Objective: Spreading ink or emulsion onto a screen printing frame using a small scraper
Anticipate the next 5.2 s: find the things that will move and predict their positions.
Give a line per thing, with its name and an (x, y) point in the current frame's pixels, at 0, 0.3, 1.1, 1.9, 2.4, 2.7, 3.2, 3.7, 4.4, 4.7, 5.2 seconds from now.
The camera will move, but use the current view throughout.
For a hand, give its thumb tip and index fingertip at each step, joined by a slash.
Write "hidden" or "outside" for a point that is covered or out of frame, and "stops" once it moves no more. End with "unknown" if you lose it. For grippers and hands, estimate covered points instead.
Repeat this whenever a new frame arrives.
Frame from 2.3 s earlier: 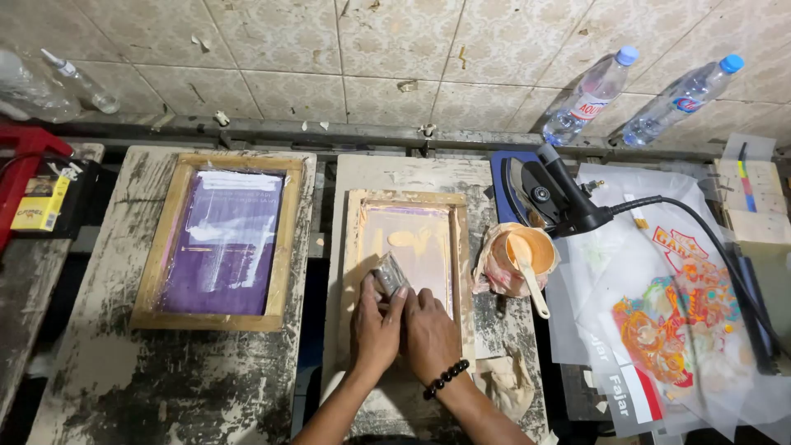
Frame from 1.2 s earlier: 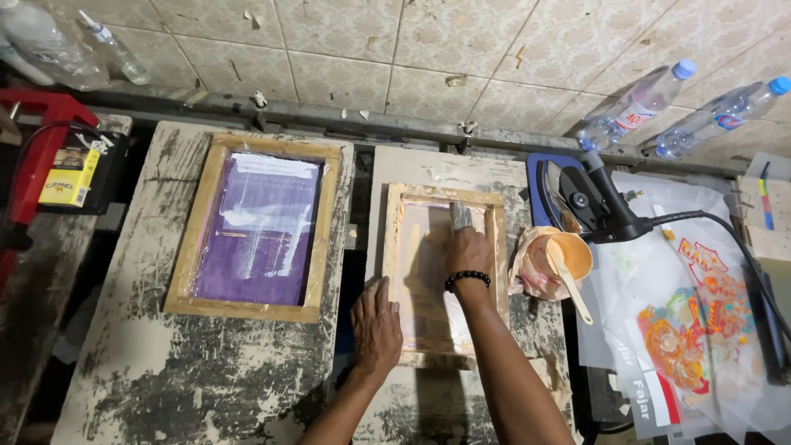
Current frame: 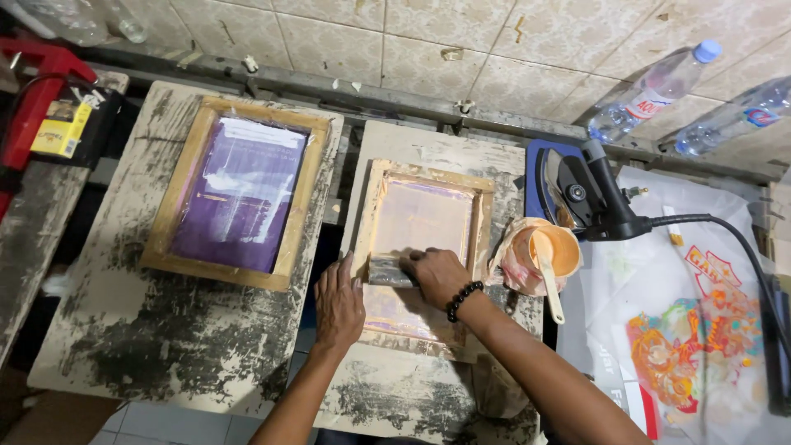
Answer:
small metal squeegee: (395, 269) (405, 248) (403, 211) (402, 254) (400, 255) (402, 234) (408, 228) (401, 258) (408, 267) (413, 198) (398, 274)
right hand: (417, 283)/(413, 279) (428, 264)/(423, 253) (425, 215)/(415, 200) (432, 256)/(418, 241) (422, 256)/(415, 249) (426, 231)/(416, 225) (441, 224)/(421, 216) (415, 254)/(410, 249) (431, 267)/(415, 252) (429, 197)/(420, 186) (419, 270)/(416, 271)

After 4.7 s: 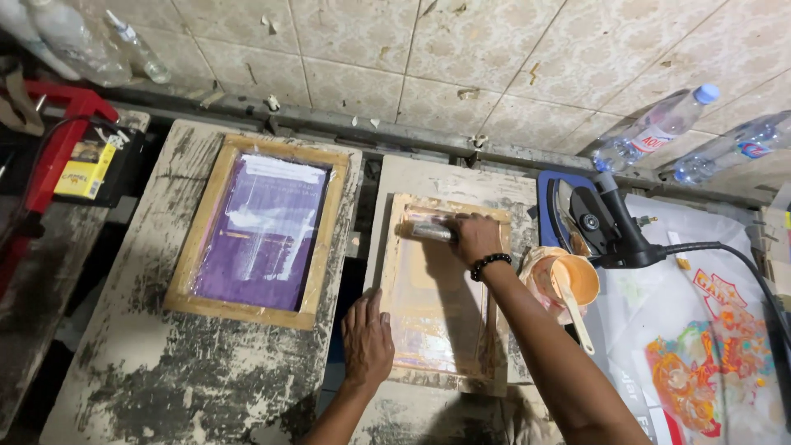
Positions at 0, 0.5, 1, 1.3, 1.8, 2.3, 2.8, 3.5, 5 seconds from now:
small metal squeegee: (434, 231) (424, 308) (423, 306) (429, 231) (424, 310) (427, 304) (432, 259) (431, 297) (435, 241)
right hand: (450, 230)/(441, 220) (445, 303)/(442, 305) (443, 306)/(436, 294) (445, 229)/(440, 222) (443, 306)/(443, 307) (452, 303)/(439, 294) (449, 261)/(439, 252) (440, 310)/(437, 279) (463, 239)/(449, 234)

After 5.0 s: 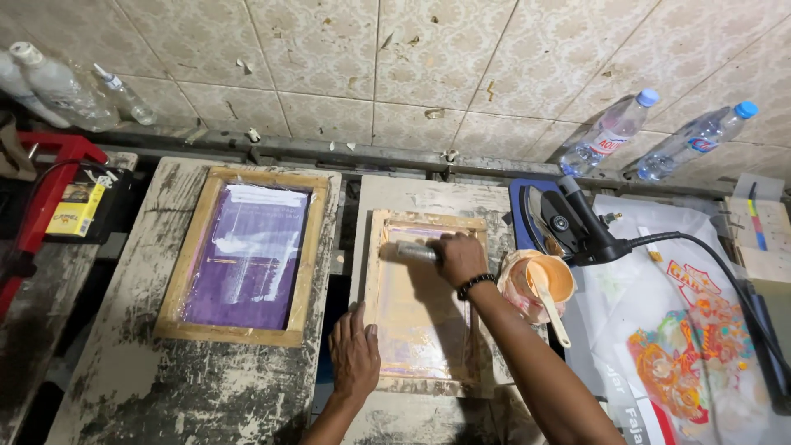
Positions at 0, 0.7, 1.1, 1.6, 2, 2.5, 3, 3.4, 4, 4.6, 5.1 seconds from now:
small metal squeegee: (415, 252) (429, 297) (454, 276) (475, 258) (476, 218) (449, 255) (413, 273) (417, 250) (413, 270) (412, 257) (413, 268)
wooden screen frame with peach ink: (426, 300) (426, 300) (426, 300) (434, 300) (443, 288) (429, 303) stops
left hand: (371, 326)/(364, 304) (396, 389)/(383, 355) (384, 394)/(381, 375) (391, 387)/(382, 368) (392, 354)/(388, 332) (388, 395)/(381, 378) (384, 352)/(371, 320) (389, 318)/(375, 290) (382, 316)/(376, 292) stops
right hand: (442, 248)/(428, 245) (438, 315)/(438, 300) (461, 300)/(476, 271) (471, 275)/(480, 268) (480, 242)/(485, 229) (455, 272)/(464, 244) (430, 279)/(421, 261) (441, 248)/(429, 243) (432, 267)/(424, 261) (427, 254)/(421, 249) (427, 267)/(423, 258)

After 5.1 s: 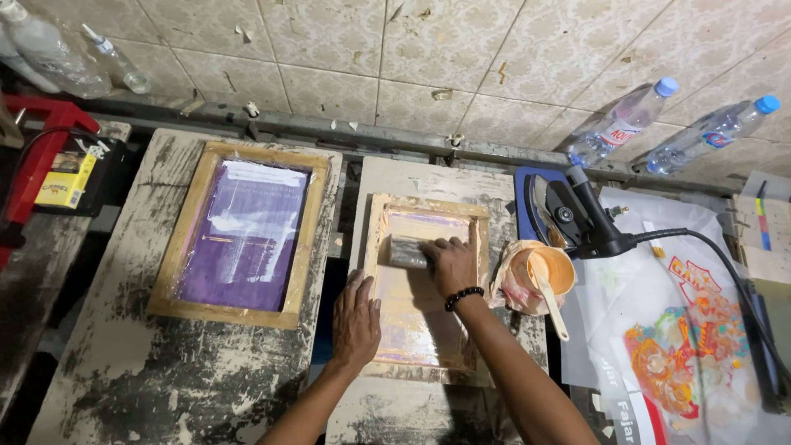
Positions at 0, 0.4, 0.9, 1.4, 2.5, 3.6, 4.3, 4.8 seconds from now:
small metal squeegee: (412, 253) (410, 246) (406, 299) (406, 291) (413, 304) (412, 299) (408, 312) (413, 302)
right hand: (426, 252)/(422, 243) (435, 237)/(426, 237) (427, 293)/(423, 294) (431, 291)/(420, 281) (430, 303)/(418, 292) (426, 301)/(415, 283) (430, 306)/(416, 304) (428, 300)/(417, 292)

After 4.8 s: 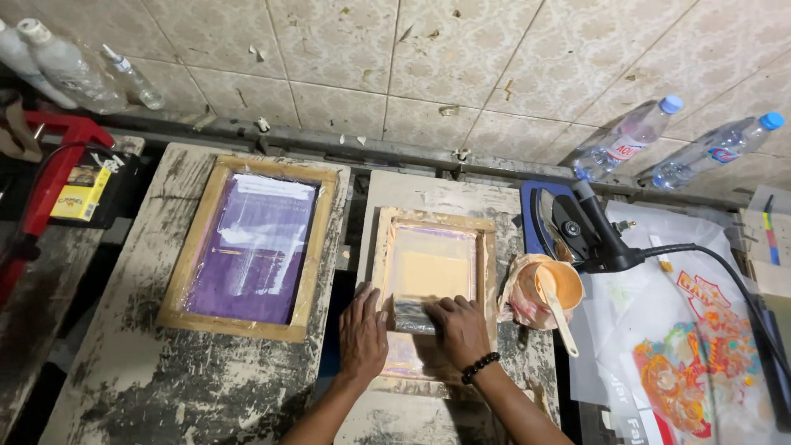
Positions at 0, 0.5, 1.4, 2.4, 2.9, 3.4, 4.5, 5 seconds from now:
small metal squeegee: (420, 315) (416, 279) (416, 264) (421, 313) (420, 274) (420, 267) (417, 280) (420, 282)
right hand: (436, 313)/(425, 305) (438, 277)/(432, 276) (446, 260)/(431, 254) (432, 314)/(427, 301) (436, 273)/(430, 267) (435, 271)/(428, 255) (444, 280)/(434, 274) (451, 279)/(437, 273)

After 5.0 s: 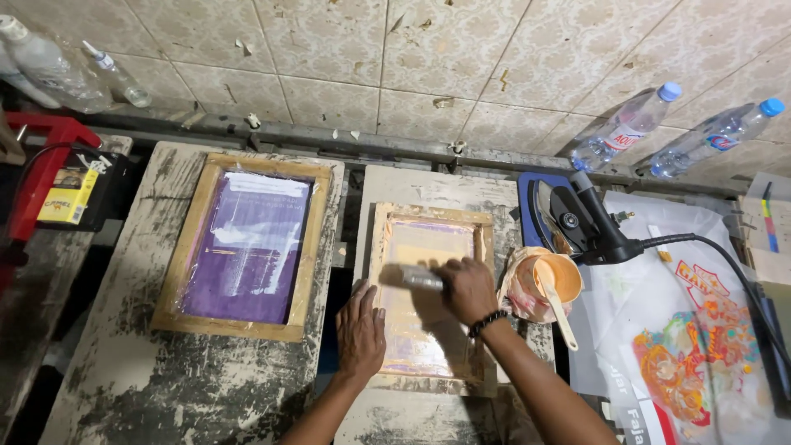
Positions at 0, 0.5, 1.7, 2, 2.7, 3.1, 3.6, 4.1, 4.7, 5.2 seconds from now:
small metal squeegee: (417, 278) (414, 311) (416, 302) (430, 306) (425, 336) (425, 304) (435, 242) (422, 258) (420, 241) (416, 257)
left hand: (379, 310)/(376, 287) (376, 307)/(374, 283) (378, 309)/(376, 286) (384, 334)/(380, 307) (395, 392)/(375, 343) (395, 389)/(375, 344) (393, 388)/(374, 343) (394, 358)/(375, 321) (393, 353)/(375, 317) (391, 352)/(374, 318)
right hand: (448, 275)/(433, 269) (434, 308)/(426, 305) (433, 300)/(427, 296) (450, 316)/(442, 303) (433, 345)/(420, 325) (432, 315)/(428, 294) (440, 255)/(441, 231) (433, 268)/(430, 247) (440, 236)/(432, 232) (434, 259)/(431, 248)

